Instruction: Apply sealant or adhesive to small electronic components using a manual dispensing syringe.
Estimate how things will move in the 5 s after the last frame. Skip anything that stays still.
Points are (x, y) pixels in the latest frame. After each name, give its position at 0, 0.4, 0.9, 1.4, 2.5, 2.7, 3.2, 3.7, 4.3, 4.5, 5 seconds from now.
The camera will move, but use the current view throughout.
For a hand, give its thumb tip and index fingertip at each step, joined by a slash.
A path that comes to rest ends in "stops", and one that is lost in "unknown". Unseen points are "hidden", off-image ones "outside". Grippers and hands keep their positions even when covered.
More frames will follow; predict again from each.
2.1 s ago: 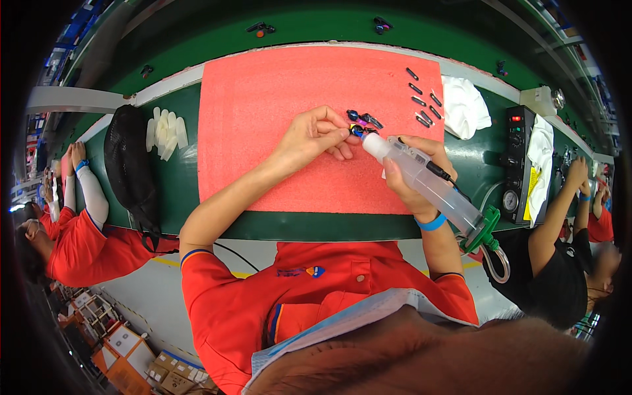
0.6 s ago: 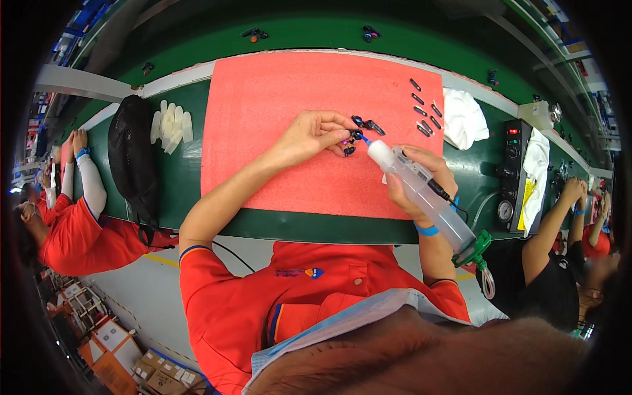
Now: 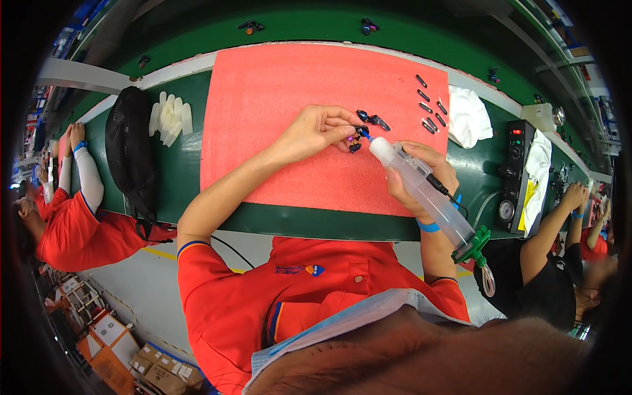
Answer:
clear dispensing syringe with blue tip: (425, 193) (426, 191) (441, 188) (447, 194) (437, 188) (434, 186) (425, 187) (432, 181) (448, 193) (437, 195) (423, 191)
dark blue earbud assembly: (358, 136) (360, 135) (320, 13) (222, 30) stops
dark blue earbud assembly: (368, 27) (368, 27) (368, 27) hidden (374, 124) (374, 125) (373, 129) (373, 131) (363, 131) stops
left hand: (352, 129)/(361, 124) (351, 126)/(359, 123) (307, 15)/(309, 11) (346, 15)/(351, 16) (356, 123)/(354, 123) (357, 124)/(354, 125) (358, 128)/(356, 128) (358, 128)/(355, 129) (356, 127)/(364, 121) stops
right hand: (389, 167)/(410, 147) (391, 166)/(412, 142) (412, 170)/(445, 139) (414, 176)/(448, 148) (403, 166)/(425, 142) (398, 163)/(421, 140) (392, 162)/(413, 139) (394, 159)/(415, 139) (423, 176)/(457, 147) (404, 175)/(435, 147) (390, 166)/(413, 144)

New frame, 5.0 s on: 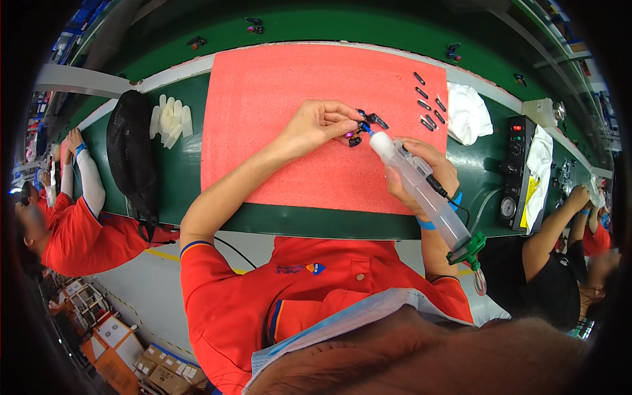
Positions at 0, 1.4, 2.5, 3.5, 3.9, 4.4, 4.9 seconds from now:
clear dispensing syringe with blue tip: (422, 190) (441, 190) (483, 177) (482, 163) stops
small white wiping cloth: (400, 169) (400, 169) (400, 169) (400, 169) (405, 168) (560, 160) (558, 117)
left hand: (355, 123)/(361, 119) (348, 119)/(351, 110) (349, 122)/(349, 112) unknown
right hand: (389, 165)/(411, 142) (417, 181)/(454, 151) (468, 158)/(493, 138) (456, 158)/(447, 154) (410, 161)/(415, 149) (570, 141)/(575, 140) (559, 108)/(564, 110)

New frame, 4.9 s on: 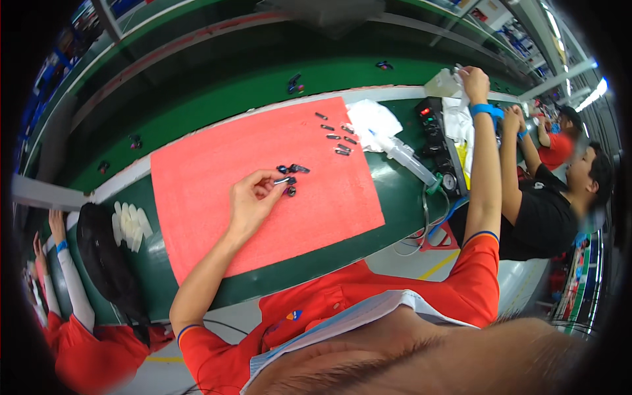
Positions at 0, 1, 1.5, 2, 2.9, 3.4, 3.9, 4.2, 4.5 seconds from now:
small white wiping cloth: (460, 79) (343, 167) (292, 185) (295, 186) (338, 175) (320, 180) (306, 187) (333, 205) (337, 209)
dark blue earbud assembly: (288, 184) (287, 185) (290, 190) (292, 195) (294, 187) (292, 188) (294, 191) (281, 172) (260, 148)
left hand: (282, 185)/(280, 177) (286, 187)/(283, 180) (288, 189)/(285, 180) (287, 189)/(286, 182) (287, 185)/(286, 178) (288, 186)/(287, 179) (288, 190)/(287, 183) (274, 171)/(272, 166) (253, 147)/(250, 141)
right hand: (460, 71)/(465, 69) (360, 163)/(348, 153) (307, 183)/(289, 178) (309, 181)/(296, 177) (339, 171)/(336, 163) (322, 181)/(316, 172) (320, 186)/(312, 177) (340, 201)/(338, 185) (411, 177)/(402, 167)

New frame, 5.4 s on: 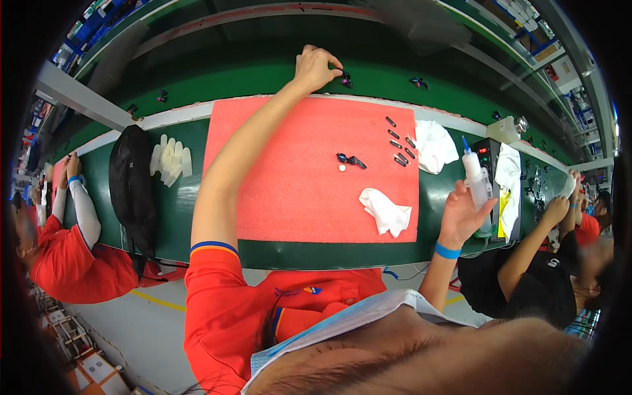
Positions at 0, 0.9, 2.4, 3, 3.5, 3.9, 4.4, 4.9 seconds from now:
clear dispensing syringe with blue tip: (476, 186) (448, 170) (402, 211) (410, 207) (423, 215) (402, 218) (399, 219) (403, 223)
dark blue earbud assembly: hidden (337, 102) (347, 172) (348, 170) (338, 178) stops
left hand: (338, 71)/(337, 66) (328, 93)/(326, 96) (336, 175)/(335, 174) (335, 174)/(335, 174) (334, 175)/(342, 173) (335, 173)/(342, 169) stops
right hand: (499, 203)/(483, 175) (468, 178)/(450, 143) (373, 194)/(385, 176) (380, 195)/(395, 175) (402, 206)/(419, 178) (374, 206)/(390, 183) (372, 206)/(385, 185) (377, 211)/(392, 187)

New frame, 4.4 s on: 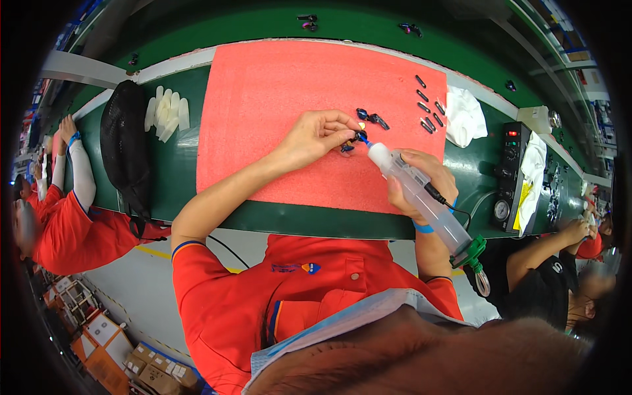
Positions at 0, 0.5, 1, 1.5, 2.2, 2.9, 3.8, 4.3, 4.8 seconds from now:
clear dispensing syringe with blue tip: (421, 197) (425, 201) (440, 195) (442, 196) (457, 201) (460, 198) (432, 187) stops
dark blue earbud assembly: (357, 139) (355, 134) (357, 128) (356, 124) (348, 30) hidden (300, 21) stops
dark blue earbud assembly: (410, 29) (410, 29) (410, 29) (410, 29) (410, 29) (414, 24) (371, 130) hidden hidden
left hand: (352, 134)/(359, 129) (351, 131)/(356, 125) (347, 125)/(348, 116) (342, 124)/(344, 114) (335, 24)/(337, 19) (383, 21)/(387, 20) (354, 130)/(353, 129) unknown
right hand: (390, 176)/(409, 154) (395, 181)/(416, 156) (417, 182)/(448, 157) (418, 181)/(450, 158) (432, 183)/(467, 164) (437, 183)/(466, 157) (400, 163)/(420, 143) stops

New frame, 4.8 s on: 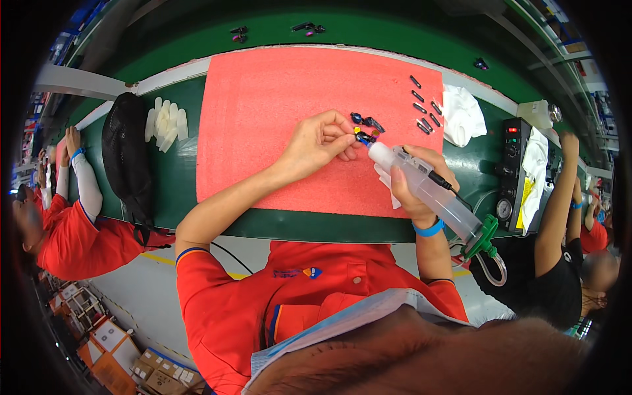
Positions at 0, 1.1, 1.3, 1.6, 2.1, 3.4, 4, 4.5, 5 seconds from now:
clear dispensing syringe with blue tip: (427, 190) (419, 197) (417, 196) (415, 198) (418, 197) (442, 189) (449, 191) (448, 187) (459, 192)
dark blue earbud assembly: hidden (352, 143) (352, 143) (353, 144) (356, 140) (357, 125) (348, 102) (329, 26) (332, 19)
right hand: (393, 167)/(410, 146) (388, 177)/(407, 153) (385, 175)/(404, 153) (385, 177)/(402, 154) (385, 175)/(402, 154) (421, 165)/(451, 146) (426, 165)/(458, 146) (429, 160)/(461, 143) (437, 171)/(472, 152)

